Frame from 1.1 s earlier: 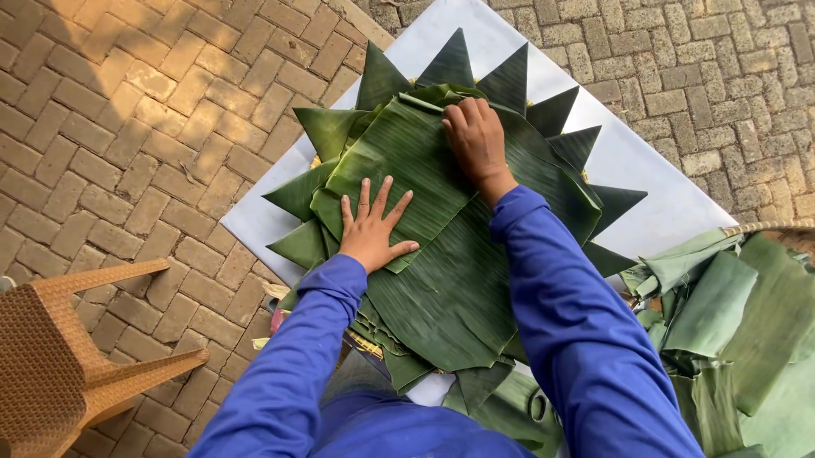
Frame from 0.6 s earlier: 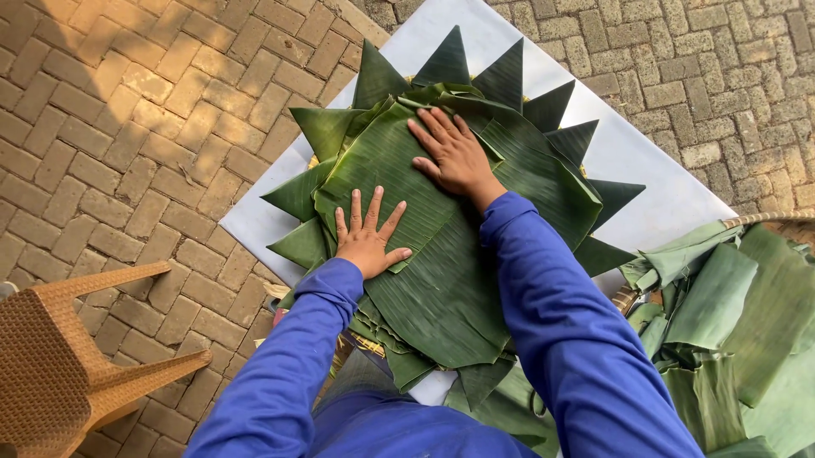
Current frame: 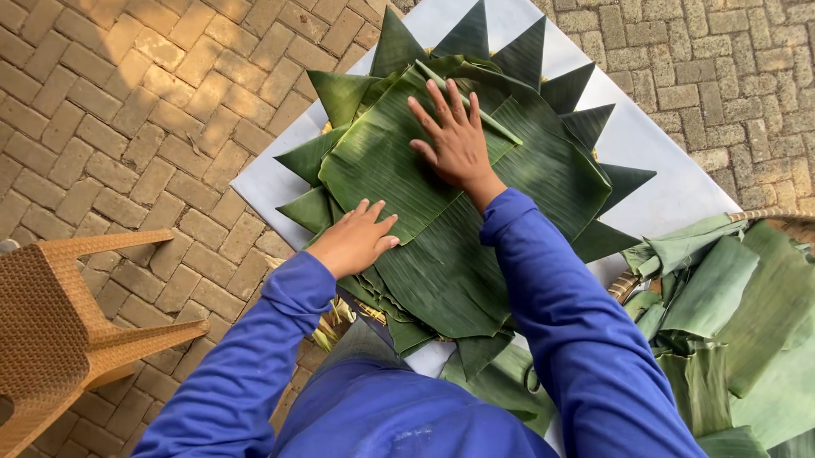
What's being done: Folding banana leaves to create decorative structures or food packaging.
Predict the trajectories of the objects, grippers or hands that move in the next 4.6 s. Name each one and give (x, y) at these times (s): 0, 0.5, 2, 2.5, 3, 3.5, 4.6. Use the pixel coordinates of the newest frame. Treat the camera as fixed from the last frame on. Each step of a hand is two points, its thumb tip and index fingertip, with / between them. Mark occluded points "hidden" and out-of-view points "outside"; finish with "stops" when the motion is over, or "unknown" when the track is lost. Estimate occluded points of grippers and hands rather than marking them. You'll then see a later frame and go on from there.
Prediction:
left hand: (396, 240)/(396, 209) (422, 246)/(415, 180) (352, 189)/(339, 194) (344, 203)/(332, 183) (398, 211)/(392, 170) (403, 232)/(404, 178) (321, 300)/(323, 276)
right hand: (411, 142)/(410, 99) (441, 147)/(452, 103) (362, 200)/(362, 165) (361, 201)/(356, 166) (405, 153)/(402, 116) (432, 118)/(441, 81) (630, 294)/(632, 275)

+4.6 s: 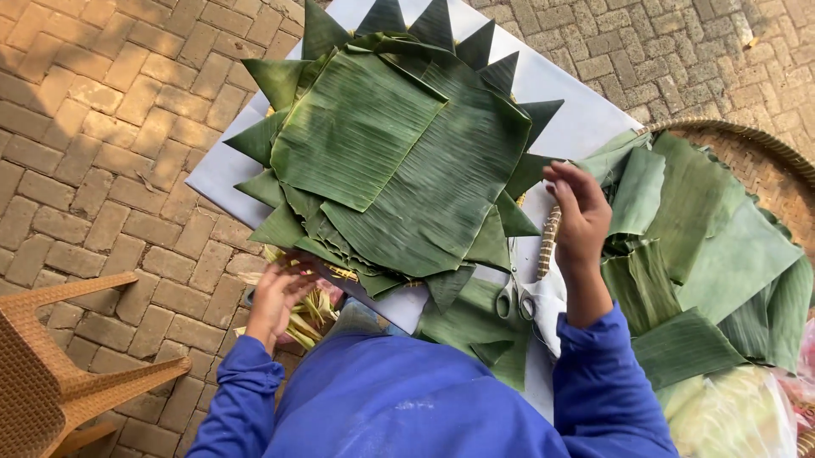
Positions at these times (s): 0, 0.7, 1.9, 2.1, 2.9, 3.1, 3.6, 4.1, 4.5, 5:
round woven tray lined with banana leaves and pointed leaf trim: (395, 155) (389, 169) (396, 167) (399, 164) (403, 163) (401, 166) (401, 160) (223, 100) (48, 113) outside
left hand: (290, 272)/(289, 250) (322, 268)/(315, 245) (278, 254)/(285, 257) (278, 243)/(297, 256) (307, 244)/(307, 242) (319, 242)/(322, 245) (325, 251)/(327, 251) (217, 247)/(211, 245) (123, 254)/(117, 247) (54, 176)/(63, 173)
right hand: (560, 180)/(558, 164) (544, 312)/(544, 294) (320, 272)/(329, 265) (324, 269)/(334, 264) (351, 266)/(351, 252) (450, 226)/(447, 215) (558, 254)/(557, 240) (551, 246)/(551, 230) (527, 246)/(525, 228) (526, 255)/(524, 238)

